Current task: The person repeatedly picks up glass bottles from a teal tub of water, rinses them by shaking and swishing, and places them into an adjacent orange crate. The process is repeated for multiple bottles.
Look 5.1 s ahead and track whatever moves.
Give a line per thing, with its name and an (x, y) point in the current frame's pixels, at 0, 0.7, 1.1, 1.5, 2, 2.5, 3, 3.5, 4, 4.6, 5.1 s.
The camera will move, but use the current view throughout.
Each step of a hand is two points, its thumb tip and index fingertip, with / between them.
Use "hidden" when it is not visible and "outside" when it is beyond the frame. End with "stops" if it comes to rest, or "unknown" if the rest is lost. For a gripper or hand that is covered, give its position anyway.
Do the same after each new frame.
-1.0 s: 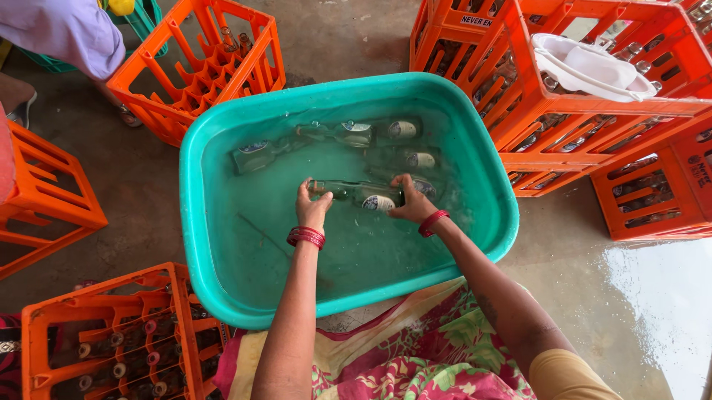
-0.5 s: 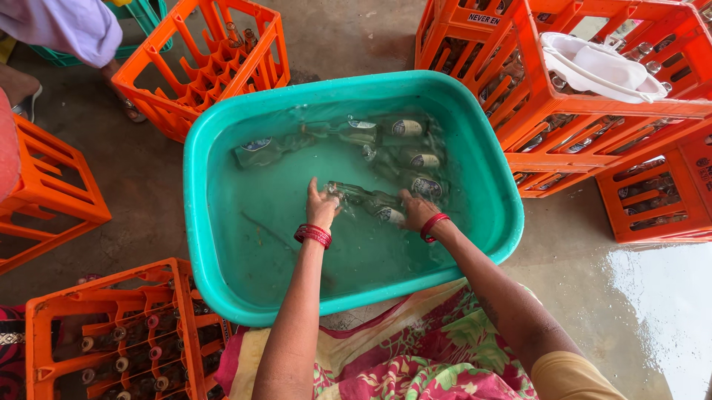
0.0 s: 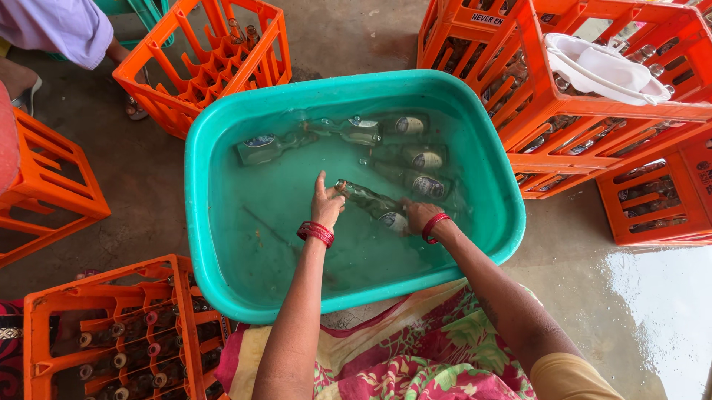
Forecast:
clear glass bottle with blue and white label: (375, 206) (377, 208) (377, 208) (378, 208) (365, 206) (364, 177) (378, 159) (390, 158) (394, 158) stops
left hand: (342, 199)/(322, 171) (346, 204)/(326, 174) (346, 205)/(326, 174) (346, 206)/(326, 176) (330, 194)/(321, 178) (305, 150)/(302, 142) (330, 167)/(312, 145) (345, 173)/(316, 148) (350, 175)/(318, 148) stops
right hand: (402, 232)/(405, 206) (409, 227)/(407, 204) (410, 228)/(410, 205) (412, 228)/(407, 203) (385, 227)/(391, 202) (389, 189)/(390, 156) (416, 159)/(415, 132) (429, 166)/(445, 127) (435, 166)/(451, 126) stops

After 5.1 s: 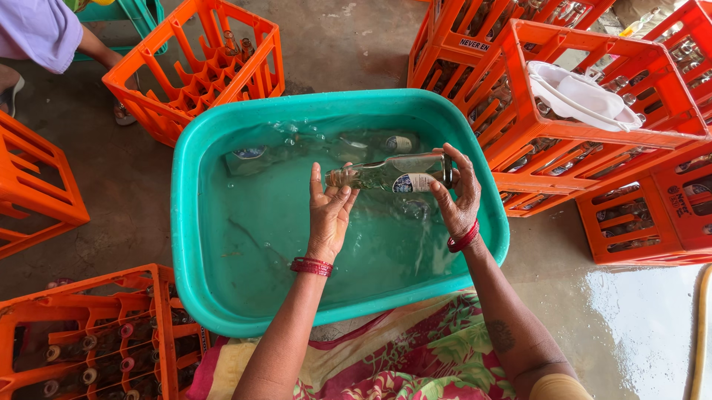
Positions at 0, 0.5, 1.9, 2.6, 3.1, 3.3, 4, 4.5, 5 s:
clear glass bottle with blue and white label: (393, 174) (398, 174) (16, 320) (135, 311) (145, 311) (89, 335) hidden hidden hidden
clear glass bottle with blue and white label: (403, 206) (403, 206) (403, 206) (403, 206) (416, 207) (391, 207) (364, 226) (357, 223) (365, 222)
left hand: (347, 190)/(316, 161) (350, 190)/(322, 162) (31, 300)/outside (144, 305)/(128, 302) (141, 310)/(130, 304) (182, 286)/(177, 281) (355, 201)/(349, 195) (339, 195)/(328, 186) (354, 214)/(350, 198)
right hand: (430, 184)/(446, 147) (436, 185)/(452, 146) (315, 239)/(302, 196) (452, 240)/(445, 213) (421, 218)/(423, 187) (396, 224)/(405, 198) (366, 225)/(364, 208) (356, 240)/(360, 207) (362, 236)/(362, 210)

